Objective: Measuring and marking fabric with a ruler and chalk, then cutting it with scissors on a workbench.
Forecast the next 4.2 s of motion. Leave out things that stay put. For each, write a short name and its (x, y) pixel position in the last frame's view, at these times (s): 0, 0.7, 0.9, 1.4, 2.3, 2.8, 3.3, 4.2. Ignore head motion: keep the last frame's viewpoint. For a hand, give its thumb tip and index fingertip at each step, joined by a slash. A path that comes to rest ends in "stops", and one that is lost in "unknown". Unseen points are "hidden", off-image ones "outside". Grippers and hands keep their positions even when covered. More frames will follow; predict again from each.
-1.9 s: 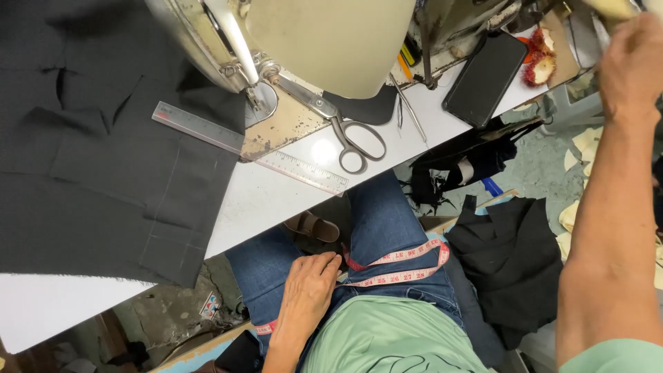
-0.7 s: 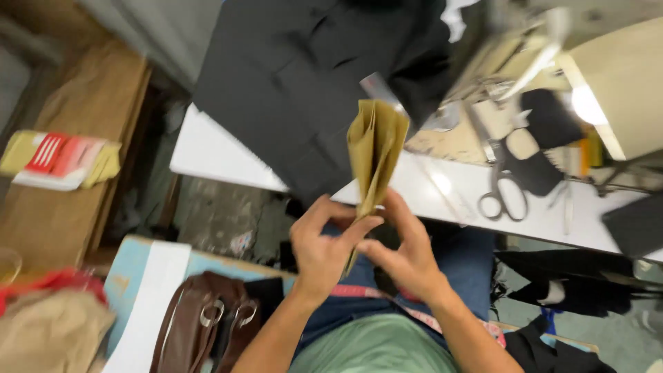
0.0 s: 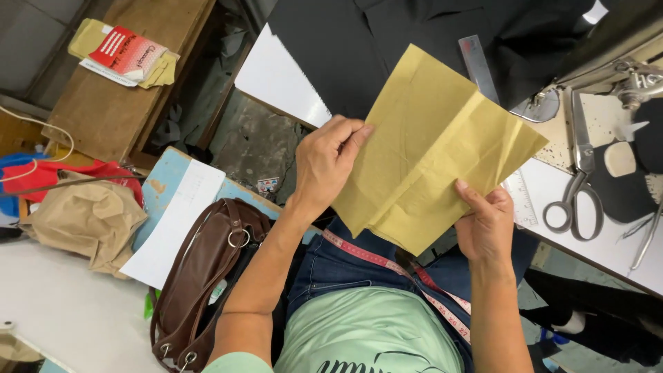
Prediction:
yellow paper sewing pattern: (435, 153) (387, 108) (383, 32) (418, 118) (406, 136) (395, 130) (408, 122) (393, 108)
left hand: (368, 124)/(365, 136) (251, 19)/(239, 61) (288, 88)/(284, 92) (434, 232)/(422, 213) (397, 224)/(440, 190) unknown
right hand: (459, 179)/(462, 167) (462, 192)/(470, 194) (464, 173)/(453, 141) (460, 216)/(466, 195) (420, 229)/(437, 225) (471, 265)/(481, 254) (547, 195)/(548, 180) (541, 198)/(555, 176)

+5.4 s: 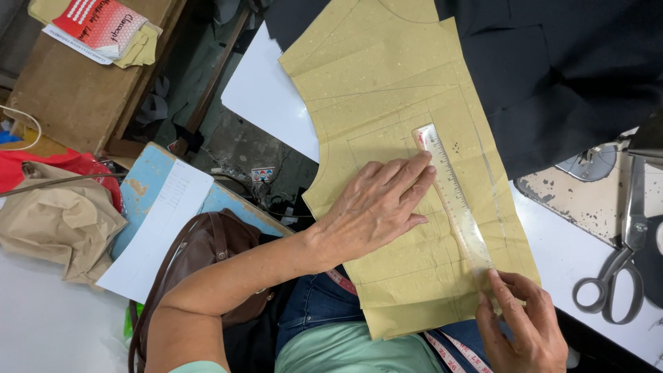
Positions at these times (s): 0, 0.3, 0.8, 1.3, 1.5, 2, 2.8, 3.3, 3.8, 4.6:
yellow paper sewing pattern: (399, 140) (402, 140) (402, 148) (400, 147) (400, 146) (396, 147) (395, 131) (413, 155) (413, 154) (408, 140)
clear plastic ruler: (459, 210) (459, 199) (459, 202) (455, 200) (453, 201) (442, 210) (409, 228) (409, 219) (404, 213) (396, 216)
left hand: (421, 219)/(431, 171) (421, 220)/(429, 170) (421, 218)/(429, 170) (420, 218)/(428, 170) (411, 214)/(419, 169) (385, 209)/(386, 172) (386, 207)/(388, 166) (388, 206)/(387, 166) stops
right hand: (488, 294)/(489, 274) (487, 291)/(488, 271) (485, 293)/(488, 271) (486, 291)/(487, 271) (487, 291)/(487, 270) (471, 297)/(476, 274) (447, 304)/(451, 284) (444, 304)/(448, 283) (440, 301)/(444, 280) (443, 295)/(444, 280)

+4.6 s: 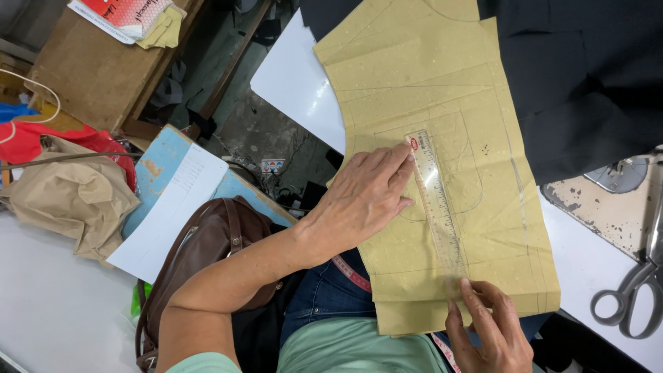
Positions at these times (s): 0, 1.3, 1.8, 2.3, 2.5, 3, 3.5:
yellow paper sewing pattern: (435, 140) hidden hidden (449, 183) (450, 170) (501, 207) (494, 234)
clear plastic ruler: (438, 212) (437, 208) (438, 208) (441, 220) (472, 226) (586, 268) (503, 258)
right hand: (458, 298)/(462, 283) (456, 300)/(461, 282) (458, 300)/(463, 282) (471, 308)/(477, 287) (496, 316)/(508, 306) (544, 345)/(582, 332) (509, 332)/(536, 310)

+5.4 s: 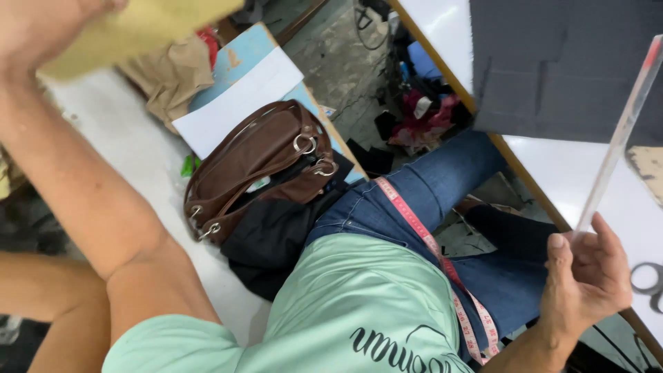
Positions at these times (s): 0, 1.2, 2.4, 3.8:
yellow paper sewing pattern: (145, 26) (224, 111) stops
clear plastic ruler: (616, 145) (548, 118) (514, 116) (489, 126)
left hand: (124, 10)/(88, 13) (524, 117)/(561, 103) (501, 113)/(536, 107) (479, 119)/(512, 117)
right hand: (560, 234)/(598, 216) (501, 188)/(519, 173) (616, 201)/(617, 198) outside

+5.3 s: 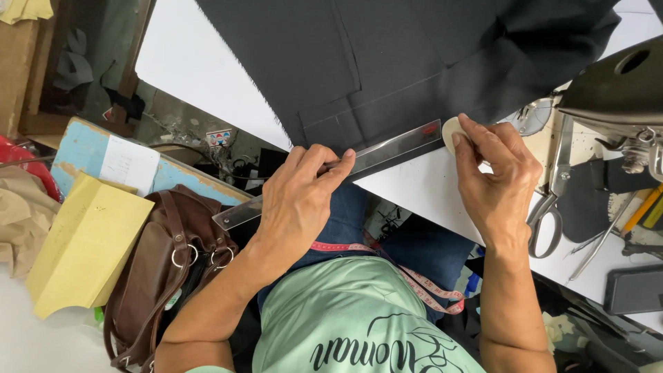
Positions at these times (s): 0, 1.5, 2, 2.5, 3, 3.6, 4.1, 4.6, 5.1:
clear plastic ruler: (331, 172) (390, 116) (291, 120) (295, 122) (295, 122) (305, 119) stops
cream tailor's chalk: (454, 135) (495, 151) (441, 163) (441, 161) (441, 159) (442, 159) (442, 158) (452, 149) (437, 80)
black fabric piece: (394, 57) (400, 53) (403, 39) stops
left hand: (315, 168)/(350, 153) (383, 116)/(425, 92) (290, 118)/(311, 105) (293, 115)/(314, 105) (294, 116)/(315, 104) (300, 114)/(323, 103) (299, 115)/(323, 103) (297, 116)/(322, 99) (302, 117)/(324, 106)
right hand: (459, 134)/(462, 118) (499, 144)/(512, 130) (452, 161)/(455, 165) (450, 159)/(456, 158) (450, 156)/(456, 157) (451, 157)/(457, 157) (450, 157)/(458, 157) (462, 146)/(472, 149) (447, 79)/(447, 61)

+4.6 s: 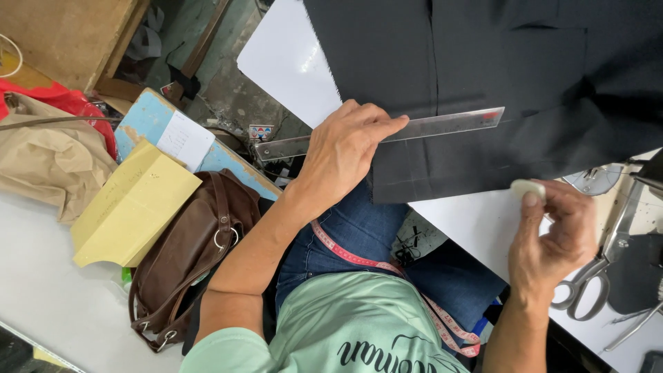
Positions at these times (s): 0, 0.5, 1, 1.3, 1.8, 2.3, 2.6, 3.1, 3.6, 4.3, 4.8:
clear plastic ruler: (381, 133) (379, 133) (384, 125) (455, 118) (466, 121) (414, 74) (420, 45) (451, 148) stops
cream tailor's chalk: (527, 190) (522, 123) (513, 119) (513, 119) (524, 134) (540, 150) (545, 152) (523, 188) (481, 162) (470, 162) (471, 162)
black fabric piece: (487, 79) (487, 79) (487, 79) (487, 79) (499, 65) (490, 61) (483, 55) stops
left hand: (375, 128)/(405, 117) (382, 130)/(406, 124) (375, 125)/(412, 115) (475, 125)/(492, 117) (480, 127)/(493, 123) (409, 80)/(447, 57) (384, 74)/(445, 21) (454, 159)/(450, 106) (453, 196)/(455, 126) (448, 195)/(454, 124) (449, 192)/(456, 123)
right hand: (534, 189)/(542, 193) (531, 122)/(535, 105) (516, 122)/(516, 109) (517, 122)/(516, 111) (534, 135)/(531, 124) (545, 150)/(547, 146) (551, 152)/(558, 149) (531, 187)/(538, 186) (483, 161)/(495, 144) (474, 164)/(481, 147) (471, 163)/(477, 149)

